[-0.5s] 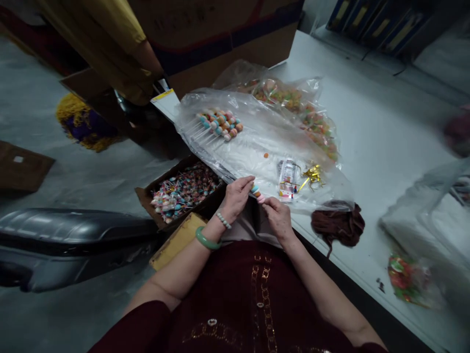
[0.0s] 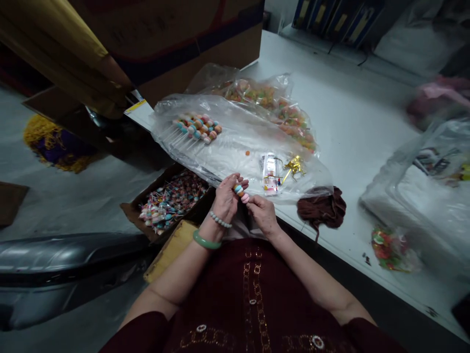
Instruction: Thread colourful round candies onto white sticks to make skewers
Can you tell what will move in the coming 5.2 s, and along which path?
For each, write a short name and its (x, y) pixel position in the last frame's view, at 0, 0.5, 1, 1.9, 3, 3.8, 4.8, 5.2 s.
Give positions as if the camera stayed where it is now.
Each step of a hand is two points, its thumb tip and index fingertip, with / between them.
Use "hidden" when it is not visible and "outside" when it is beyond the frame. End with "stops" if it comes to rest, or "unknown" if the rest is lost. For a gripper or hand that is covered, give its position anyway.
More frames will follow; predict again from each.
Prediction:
colourful candy skewer: (242, 193) (308, 183) (344, 194) (344, 194) (270, 169) (277, 171) (265, 189) (260, 192)
clear printed candy wrapper: hidden hidden hidden (270, 171) hidden (262, 181) (247, 175) (243, 177)
pale pink round candy: hidden (309, 167) (348, 184) (349, 183) (265, 155) (274, 156) (257, 179) (252, 184)
left hand: (238, 174)/(238, 177) (290, 177)/(287, 173) unknown
right hand: (247, 203)/(245, 206) (305, 200)/(301, 197) (335, 201)/(335, 205) (336, 203)/(334, 204) (270, 185)/(271, 184) (277, 189)/(277, 189) (279, 206)/(272, 204) (272, 206)/(271, 205)

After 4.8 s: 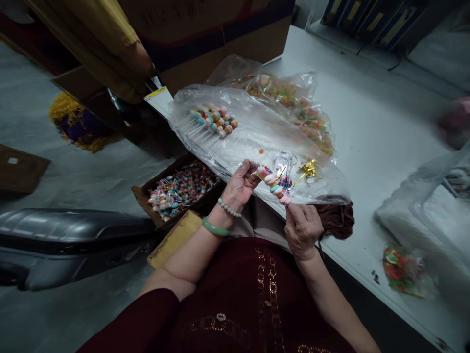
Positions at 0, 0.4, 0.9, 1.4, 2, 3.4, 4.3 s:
colourful candy skewer: (278, 190) (272, 193) (273, 192) (267, 195) (264, 197) (262, 193) (251, 194)
clear printed candy wrapper: (261, 174) (257, 176) (256, 178) (254, 180) (254, 180) (253, 177) (238, 182)
pale pink round candy: (270, 179) (265, 184) (266, 181) (260, 186) (257, 189) hidden hidden
left hand: (250, 161)/(250, 166) (251, 161)/(251, 169) (249, 168)/(249, 172) (247, 169)/(248, 172) (250, 169)/(253, 170) (255, 172)/(257, 182) (246, 183)/(248, 190)
right hand: (291, 210)/(283, 207) (284, 209)/(282, 208) (280, 208)/(280, 208) (279, 212)/(277, 213) (276, 214)/(277, 214) (271, 207)/(269, 208) (260, 204)/(261, 206)

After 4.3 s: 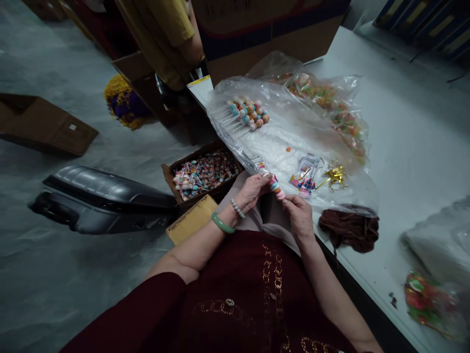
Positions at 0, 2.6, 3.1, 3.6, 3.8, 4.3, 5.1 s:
colourful candy skewer: (275, 187) hidden hidden (203, 180) (234, 175) (265, 174) (275, 178)
clear printed candy wrapper: (265, 173) hidden hidden (187, 172) (223, 165) (259, 166) (271, 171)

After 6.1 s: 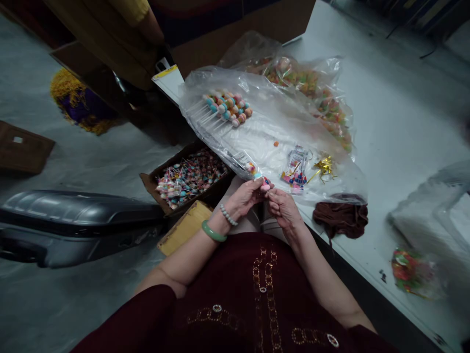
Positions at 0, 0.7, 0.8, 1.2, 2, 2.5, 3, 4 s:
colourful candy skewer: (259, 178) (258, 186) (258, 186) (253, 179) (252, 175) (243, 167) (261, 171) hidden
clear printed candy wrapper: (255, 173) (254, 183) (254, 183) (250, 176) (249, 171) (240, 163) (259, 169) hidden
left hand: (265, 177)/(267, 183) (257, 171)/(260, 177) (260, 172)/(261, 177) (255, 167)/(255, 171) (267, 185)/(259, 187) (261, 179)/(257, 184) (277, 182)/(284, 178) unknown
right hand: (268, 193)/(269, 197) (267, 191)/(268, 201) (267, 191)/(268, 200) (266, 198)/(266, 204) (265, 196)/(262, 198) (259, 197)/(253, 194) (274, 187)/(271, 191) (298, 170)/(291, 168)

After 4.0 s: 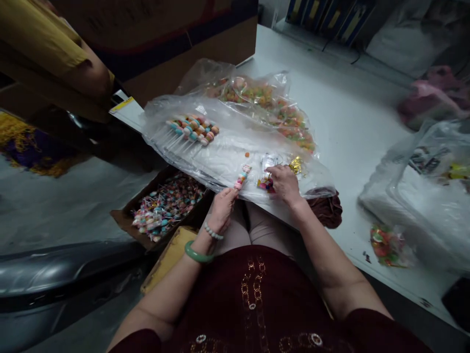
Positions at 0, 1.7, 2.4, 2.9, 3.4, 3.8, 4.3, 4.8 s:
colourful candy skewer: hidden (258, 189) (255, 218) (220, 248) (223, 219) (196, 216) hidden hidden
clear printed candy wrapper: hidden (261, 186) (256, 217) (219, 251) (223, 219) (195, 216) hidden hidden

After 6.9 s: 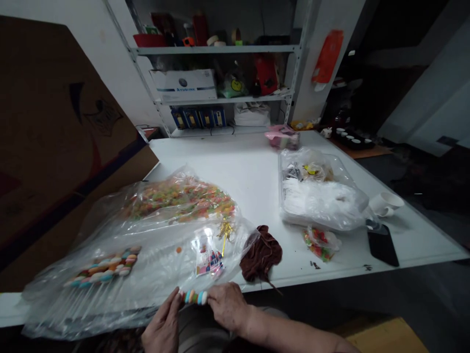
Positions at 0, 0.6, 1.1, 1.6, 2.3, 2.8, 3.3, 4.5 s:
candy skewer with blue bottom candy: (194, 297) (187, 295) (186, 303) (226, 263) (248, 243) (264, 228) (261, 244) (250, 242)
white round candy: (181, 294) (175, 292) (179, 298) (220, 256) (241, 233) (261, 220) (257, 233) (243, 231)
left hand: (182, 302)/(180, 295) (173, 288)/(178, 284) (182, 291)/(182, 289) (197, 276)/(201, 269) (203, 253)/(193, 255) (252, 268)/(258, 260) (246, 272)/(250, 267) (205, 251)/(201, 252)
right hand: (209, 302)/(208, 307) (204, 306)/(201, 309) (204, 308)/(203, 317) (234, 276)/(234, 279) (253, 256)/(255, 257) (267, 240)/(268, 248) (261, 259)/(264, 261) (253, 262)/(255, 260)

